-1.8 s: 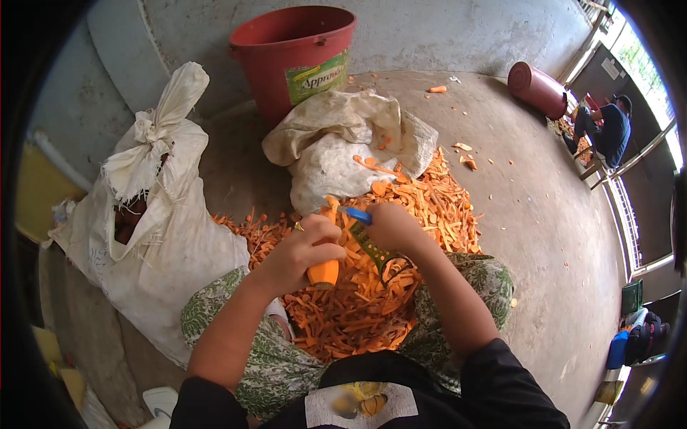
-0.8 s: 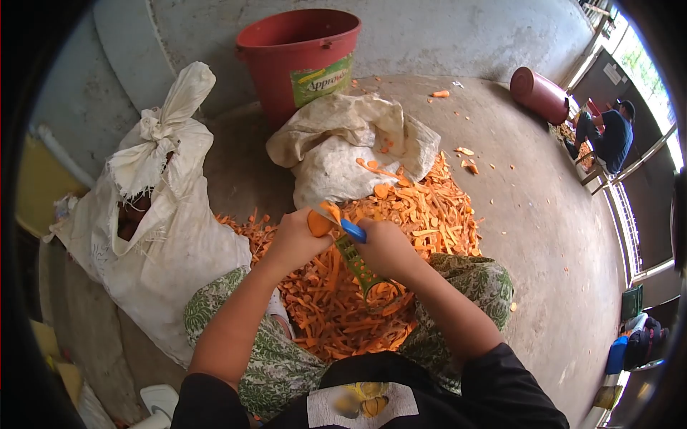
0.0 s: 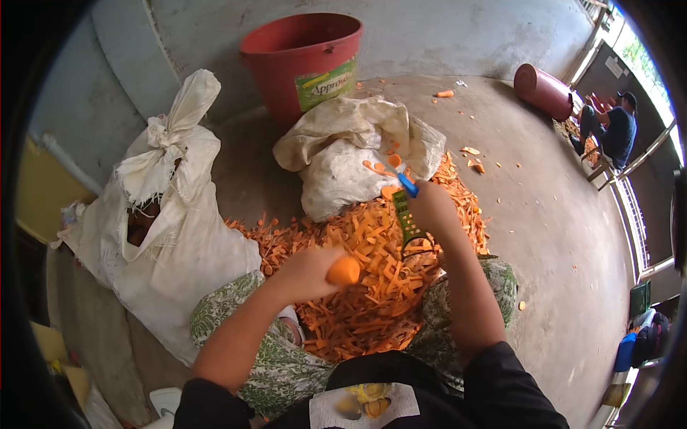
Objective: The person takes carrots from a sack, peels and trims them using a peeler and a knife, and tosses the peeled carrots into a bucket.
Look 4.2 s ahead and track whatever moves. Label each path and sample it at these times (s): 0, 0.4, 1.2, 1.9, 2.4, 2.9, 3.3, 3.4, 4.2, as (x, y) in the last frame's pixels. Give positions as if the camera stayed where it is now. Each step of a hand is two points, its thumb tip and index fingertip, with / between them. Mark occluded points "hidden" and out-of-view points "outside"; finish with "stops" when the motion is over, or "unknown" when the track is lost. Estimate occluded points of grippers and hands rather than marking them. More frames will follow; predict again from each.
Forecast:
orange carrot: (340, 270) (321, 267) hidden hidden hidden hidden hidden hidden hidden
orange carrot: hidden hidden hidden hidden hidden (151, 210) (146, 173) (223, 176) (367, 248)
blue-handled knife: (400, 177) (446, 171) (432, 175) (400, 189) (399, 192) (407, 189) (406, 183) (406, 177) (405, 177)
green peeler: (409, 223) (446, 220) (436, 222) (414, 232) (414, 233) (419, 231) (416, 229) (409, 226) (373, 218)
left hand: (341, 287)/(345, 264) (305, 260)/(326, 252) (146, 242)/(144, 247) (167, 227)/(158, 214) (166, 221)/(156, 214) (154, 203)/(157, 201) (132, 186)/(158, 177) (203, 190)/(237, 186) (360, 230)/(379, 242)
right hand: (410, 196)/(417, 200) (446, 188)/(452, 195) (426, 190)/(434, 197) (398, 207)/(411, 212) (399, 208)/(410, 212) (404, 205)/(414, 210) (401, 201)/(410, 204) (396, 196)/(403, 201) (386, 182)/(389, 198)

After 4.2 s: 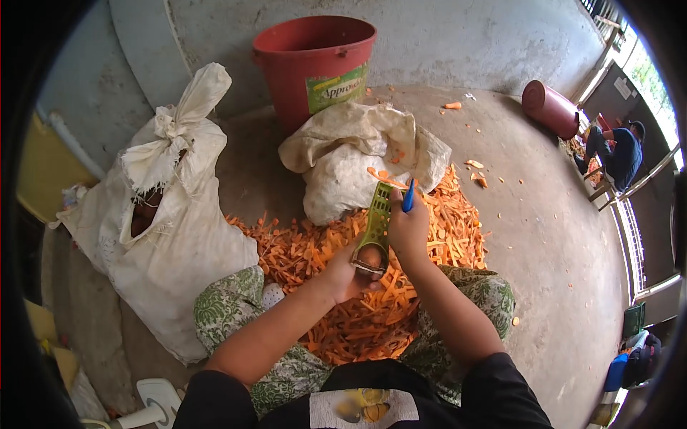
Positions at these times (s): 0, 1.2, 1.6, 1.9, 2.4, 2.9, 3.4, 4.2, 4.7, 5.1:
orange carrot: (369, 255) (364, 263) (357, 267) (365, 256) (367, 268) (354, 271) (353, 269) (351, 275) (367, 266) (353, 272)
blue-handled knife: (411, 188) (453, 169) (398, 200) (471, 168) (432, 178) (394, 203) (438, 179) (404, 200) (465, 173) (387, 203)
green peeler: (377, 226) (404, 200) (363, 236) (423, 189) (398, 203) (360, 237) (388, 212) (364, 234) (425, 190) (358, 239)
left hand: (363, 237)/(381, 251) (361, 242)/(380, 257) (355, 235)/(376, 247) (356, 240)/(375, 257) (363, 247)/(383, 267) (352, 236)/(371, 244) (355, 239)/(372, 258) (356, 236)/(370, 255) (358, 244)/(374, 264) (350, 232)/(371, 246)
right hand: (392, 191)/(394, 207) (428, 172)/(421, 182) (384, 196)/(386, 205) (448, 166)/(436, 174) (419, 173)/(418, 179) (374, 203)/(378, 210) (411, 179)/(405, 194) (381, 199)/(381, 201) (448, 168)/(438, 177) (370, 205)/(376, 215)

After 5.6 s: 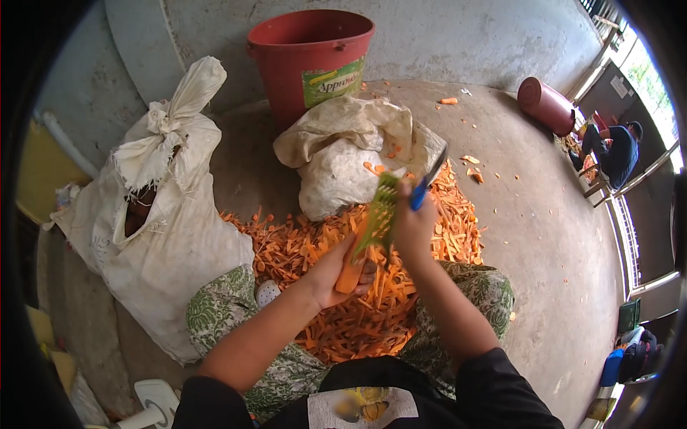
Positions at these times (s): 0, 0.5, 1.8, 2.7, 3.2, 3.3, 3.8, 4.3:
orange carrot: (353, 262) (368, 269) (358, 261) (346, 229) (337, 230) (346, 249) (316, 262) hidden
blue-handled knife: (425, 184) (437, 176) (385, 205) (376, 206) (367, 227) (381, 207) (451, 170) (453, 171)
green peeler: (380, 216) (402, 197) (395, 248) (387, 254) (384, 261) (387, 248) (442, 217) (444, 218)
left hand: (356, 235)/(372, 253) (363, 251)/(379, 267) (371, 275)/(369, 248) (346, 241)/(341, 226) (339, 236)/(340, 223) (345, 250)/(345, 242) (303, 275)/(306, 253) (159, 137)/(153, 137)
right hand: (403, 179)/(396, 194) (424, 170)/(421, 180) (391, 226)/(396, 225) (386, 221)/(393, 219) (383, 237)/(386, 234) (391, 228)/(393, 230) (447, 185)/(451, 192) (447, 184)/(452, 194)

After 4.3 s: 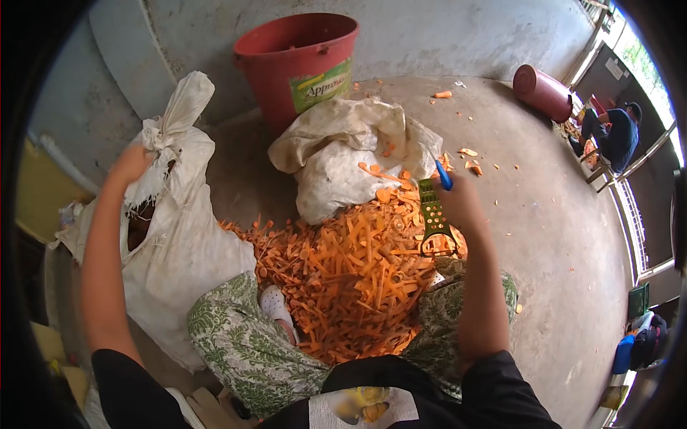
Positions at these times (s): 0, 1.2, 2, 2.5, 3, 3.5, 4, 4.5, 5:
large orange carrot: hidden hidden (122, 163) (268, 208) (348, 255) (345, 263) (346, 263) (344, 257) (355, 278)
blue-handled knife: (440, 167) (415, 170) (418, 170) (414, 171) (390, 187) (379, 196) (380, 194) (431, 170) (419, 171)
green peeler: (434, 216) (415, 214) (415, 216) (414, 221) (358, 233) (348, 242) (350, 240) (386, 200) (394, 195)
left hand: (152, 155)/(146, 155) (161, 206)/(153, 196) (92, 173)/(91, 156) (229, 155)/(262, 157) (338, 240)/(358, 244) (336, 239)/(354, 241) (334, 236)/(353, 238) (334, 242)/(354, 252) (347, 263)/(360, 278)
right hand: (434, 182)/(441, 190) (416, 185)/(423, 187) (415, 183)/(422, 186) (414, 187)/(422, 190) (371, 196)/(371, 215) (361, 202)/(364, 222) (363, 202)/(367, 221) (409, 168)/(402, 179) (411, 176)/(418, 177)

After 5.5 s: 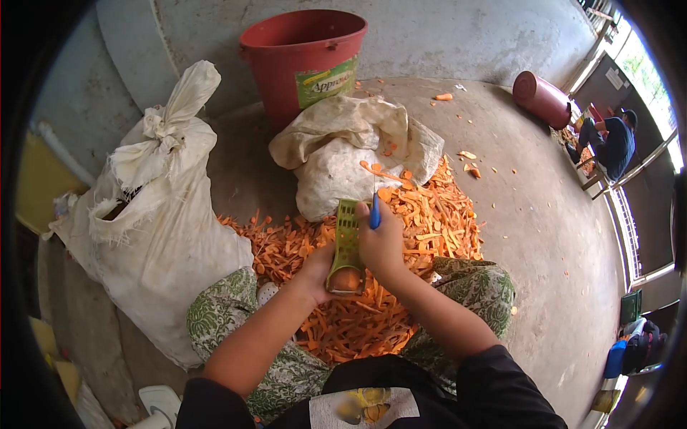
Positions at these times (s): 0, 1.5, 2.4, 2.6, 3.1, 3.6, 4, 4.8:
large orange carrot: (346, 275) (351, 267) (344, 271) (348, 271) (356, 253) (346, 271) (352, 271) (347, 270)
blue-handled knife: (375, 199) (386, 194) (377, 201) (374, 198) (474, 163) (393, 195) (404, 189) (392, 195)
green peeler: (347, 245) (356, 238) (347, 241) (350, 241) (430, 183) (352, 240) (370, 219) (351, 239)
right hand: (359, 205)/(363, 215) (369, 200)/(374, 214) (361, 202)/(365, 213) (363, 207)/(369, 212) (456, 162)/(449, 174) (365, 205)/(367, 218) (388, 190)/(389, 199) (366, 201)/(365, 217)

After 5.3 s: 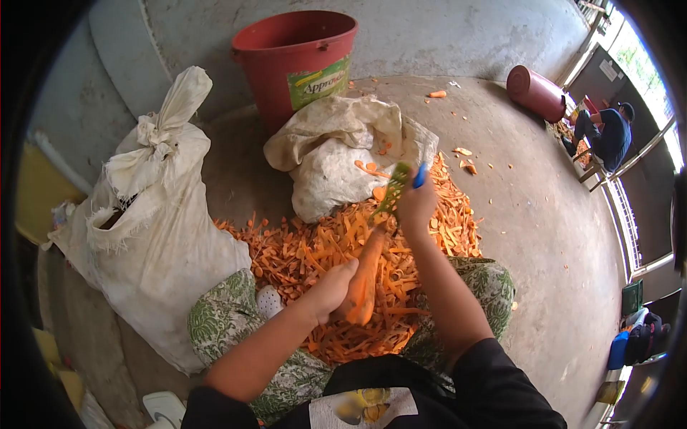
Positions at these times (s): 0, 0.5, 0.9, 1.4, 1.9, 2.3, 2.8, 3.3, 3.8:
large orange carrot: (366, 275) (339, 260) (346, 269) (369, 271) (345, 252) (354, 274) (354, 261) (346, 268) (381, 275)
blue-handled knife: (422, 169) (393, 189) (378, 196) (453, 167) (410, 199) (384, 199) (467, 167) (380, 201) (472, 162)
green peeler: (392, 195) (349, 231) (347, 241) (419, 182) (366, 240) (355, 246) (423, 188) (349, 243) (434, 178)
left hand: (353, 258)/(367, 273) (336, 233)/(354, 243) (337, 235)/(358, 242) (355, 257)/(371, 276) (338, 235)/(359, 242) (346, 239)/(365, 243) (350, 254)/(362, 269) (340, 238)/(359, 242) (367, 270)/(375, 280)
right hand: (412, 169)/(412, 178) (367, 191)/(364, 205) (362, 201)/(366, 213) (441, 162)/(439, 172) (385, 201)/(378, 215) (368, 206)/(372, 217) (448, 166)/(439, 174) (364, 204)/(368, 217) (461, 160)/(455, 169)

